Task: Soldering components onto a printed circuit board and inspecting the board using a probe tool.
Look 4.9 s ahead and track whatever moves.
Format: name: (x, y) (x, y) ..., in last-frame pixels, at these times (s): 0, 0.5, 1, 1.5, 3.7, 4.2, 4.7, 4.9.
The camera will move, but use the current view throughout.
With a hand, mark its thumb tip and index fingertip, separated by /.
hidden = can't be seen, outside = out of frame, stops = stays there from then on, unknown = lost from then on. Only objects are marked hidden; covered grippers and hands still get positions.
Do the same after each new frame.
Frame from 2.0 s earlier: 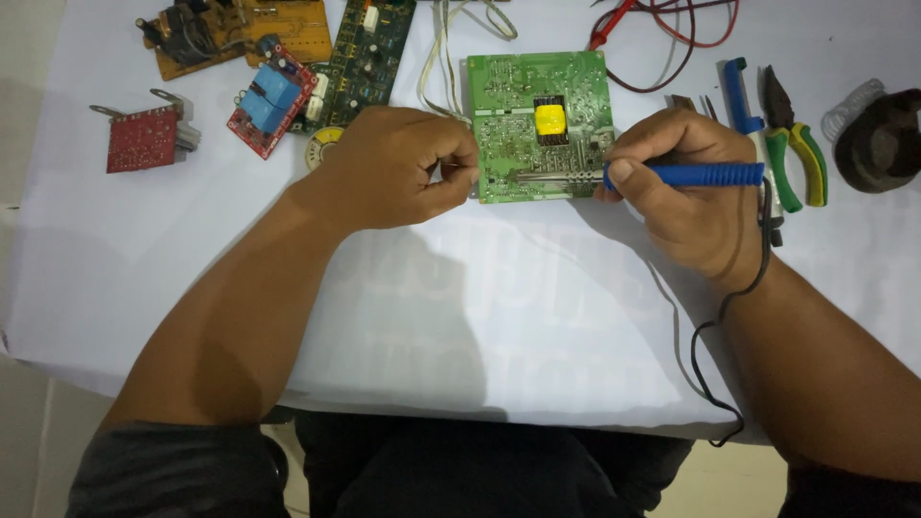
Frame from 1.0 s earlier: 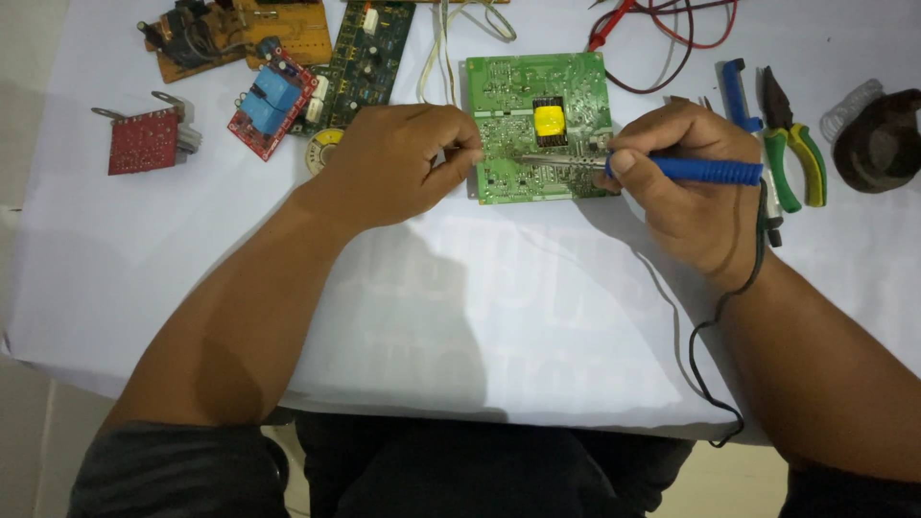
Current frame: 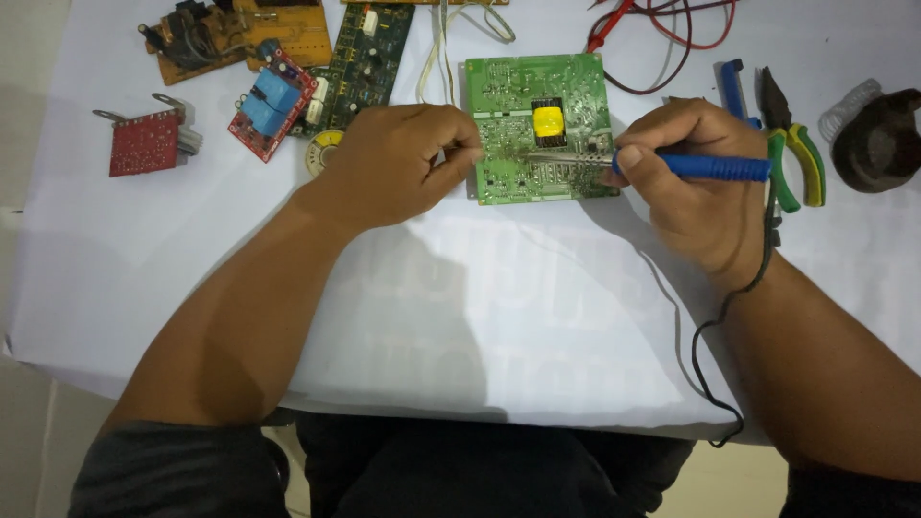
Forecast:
blue soldering iron: (662, 165) (658, 165) (659, 165) (658, 166) hidden outside outside outside
left hand: (471, 149)/(466, 152) (477, 150)/(469, 149) (475, 146)/(468, 150) (475, 149)/(467, 152) (464, 150)/(467, 105) (465, 142)/(467, 98) (456, 152)/(462, 106) (455, 159)/(459, 112)

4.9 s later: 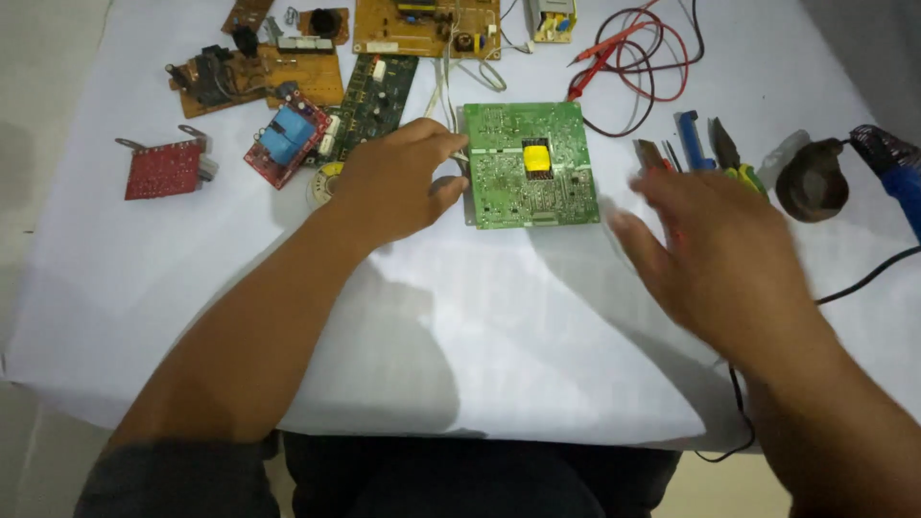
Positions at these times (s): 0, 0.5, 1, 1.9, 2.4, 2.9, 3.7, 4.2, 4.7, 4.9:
large green and tan circuit board with cable: (530, 164) (531, 163) (544, 145) (537, 196) (539, 190) (619, 83) (573, 121) (595, 143) (580, 170) (635, 127)
left hand: (461, 188)/(463, 148) (463, 179)/(463, 148) (472, 174)/(468, 143) (466, 203)/(458, 204) (467, 203)/(465, 197) (488, 222)/(442, 231) (467, 121)/(391, 66) (451, 75)/(437, 79) unknown
right hand: (620, 229)/(639, 203) (570, 177)/(593, 154) (592, 172)/(618, 128) (584, 212)/(588, 160) (580, 190)/(599, 135) (664, 122)/(709, 75) (620, 154)/(678, 92) (660, 155)/(689, 78) (652, 169)/(640, 111) (696, 163)/(691, 86)

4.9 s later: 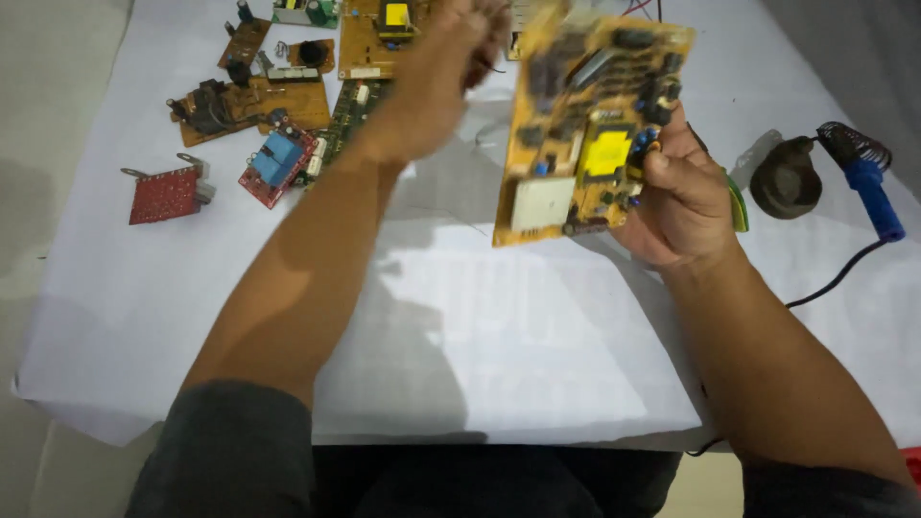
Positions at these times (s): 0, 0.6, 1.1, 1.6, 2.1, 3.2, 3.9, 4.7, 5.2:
large green and tan circuit board with cable: (590, 132) (641, 62) (540, 160) (532, 206) (542, 165) (508, 151) (179, 32) (156, 44) (197, 45)
left hand: (471, 5)/(507, 32) (524, 154)/(502, 175) (528, 219)/(492, 154) (507, 187)/(495, 143) (487, 109)/(502, 91) (469, 171)/(474, 160) (116, 11)/(119, 26) outside/(73, 24) outside
right hand: (643, 163)/(632, 93) (656, 116)/(715, 88) (593, 163)/(589, 114) (579, 192)/(555, 145) (601, 169)/(584, 112) (555, 171)/(574, 131) (564, 156)/(552, 152) (555, 168)/(542, 163) (554, 173)/(541, 165)

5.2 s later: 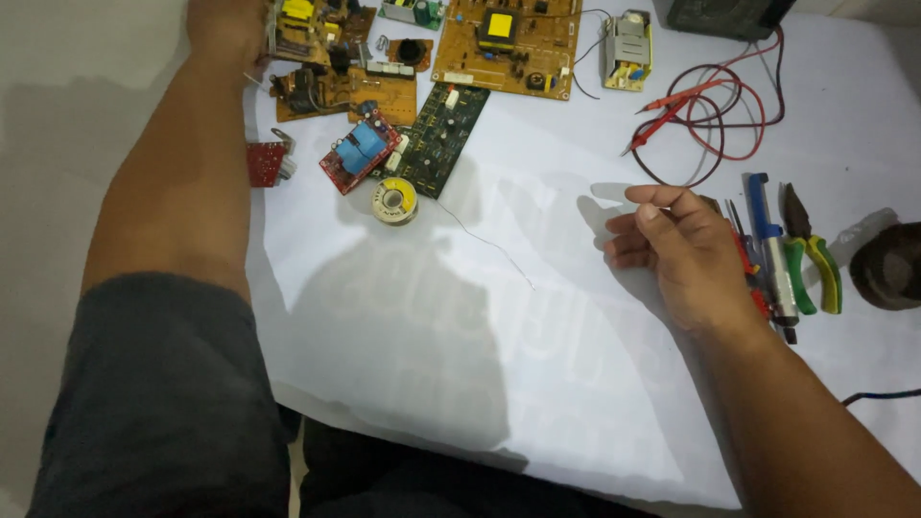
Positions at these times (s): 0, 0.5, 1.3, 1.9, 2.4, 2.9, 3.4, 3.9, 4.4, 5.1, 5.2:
small green circuit board with yellow transformer: (412, 11) (412, 11) (412, 11) (412, 11) (412, 11) (412, 11) (424, 11) (566, 164) (599, 200) stops
left hand: outside (249, 1)/(252, 20) (303, 109)/(283, 61) (304, 80)/(304, 48) (359, 89)/(367, 64) (371, 78)/(376, 41) (379, 46)/(401, 19) (532, 176)/(534, 158) (586, 234)/(588, 153) (580, 238)/(583, 179) (580, 239)/(583, 178)
right hand: (643, 207)/(629, 197) (635, 216)/(624, 208) (630, 220)/(620, 215) (631, 220)/(622, 213) (631, 217)/(621, 212) (630, 217)/(622, 215) (632, 220)/(623, 218) (614, 233)/(614, 204) (625, 223)/(636, 198) (624, 220)/(629, 193) (624, 220)/(629, 192)

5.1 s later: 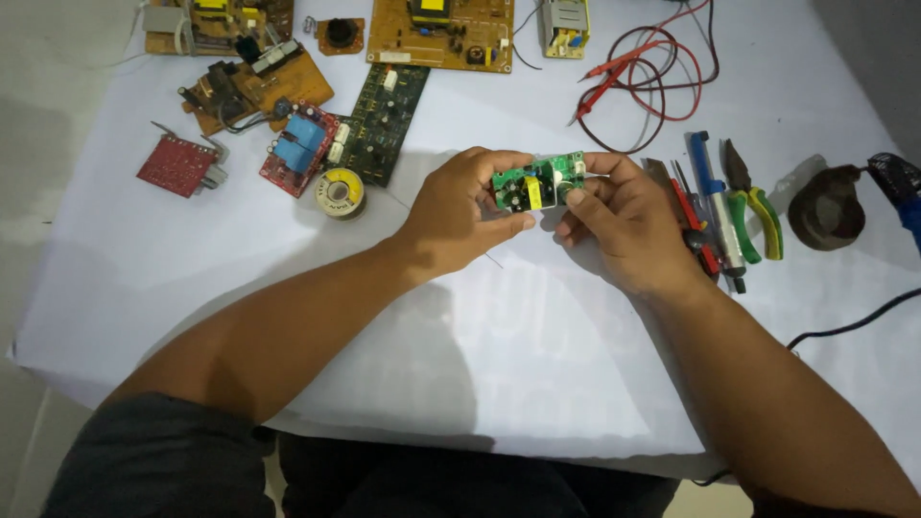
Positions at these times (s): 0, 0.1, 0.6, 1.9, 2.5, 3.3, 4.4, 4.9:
small green circuit board with yellow transformer: (540, 183) (539, 182) (539, 185) (520, 189) (520, 191) (509, 189) (513, 204) (511, 206)
screwdriver probe with red cap: (691, 201) (691, 201) (691, 201) hidden (699, 122) (642, 150) (611, 172) (611, 195)
left hand: (529, 218)/(526, 157) (529, 218)/(526, 156) (532, 228)/(528, 154) (520, 220)/(515, 173) (521, 217)/(515, 174) (511, 216)/(507, 172) (511, 232)/(507, 182) (501, 229)/(506, 185)
right hand: (571, 195)/(574, 167) (571, 195)/(574, 166) (574, 192)/(572, 158) (693, 185)/(701, 215) (674, 131)/(671, 135) (632, 153)/(611, 149) (606, 163)/(589, 175) (583, 192)/(571, 199)

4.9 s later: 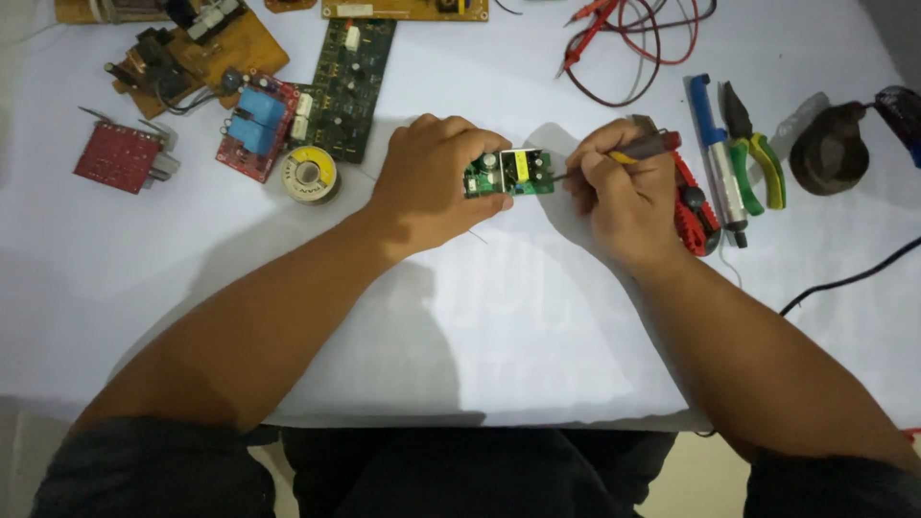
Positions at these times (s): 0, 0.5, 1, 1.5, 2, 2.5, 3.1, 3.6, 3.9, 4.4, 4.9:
screwdriver probe with red cap: (622, 155) (644, 81) (691, 118) (697, 149) (624, 172) (587, 184) (573, 199) (564, 203) (573, 210) (580, 205) (565, 231)
left hand: (502, 200)/(503, 151) (508, 203)/(506, 149) (509, 204)/(507, 150) (507, 202)/(506, 152) (497, 201)/(502, 153) (496, 203)/(501, 153) (499, 201)/(504, 152) (498, 205)/(503, 155) (510, 203)/(518, 167) (499, 195)/(516, 162) (507, 195)/(507, 190)
right hand: (590, 154)/(578, 162) (638, 65)/(599, 69) (698, 99)/(663, 103) (684, 142)/(665, 146) (598, 167)/(590, 165) (563, 183)/(555, 177) (555, 200)/(546, 194) (538, 203)/(538, 188) (542, 202)/(545, 195) (551, 200)/(559, 192) (540, 210)/(555, 212)

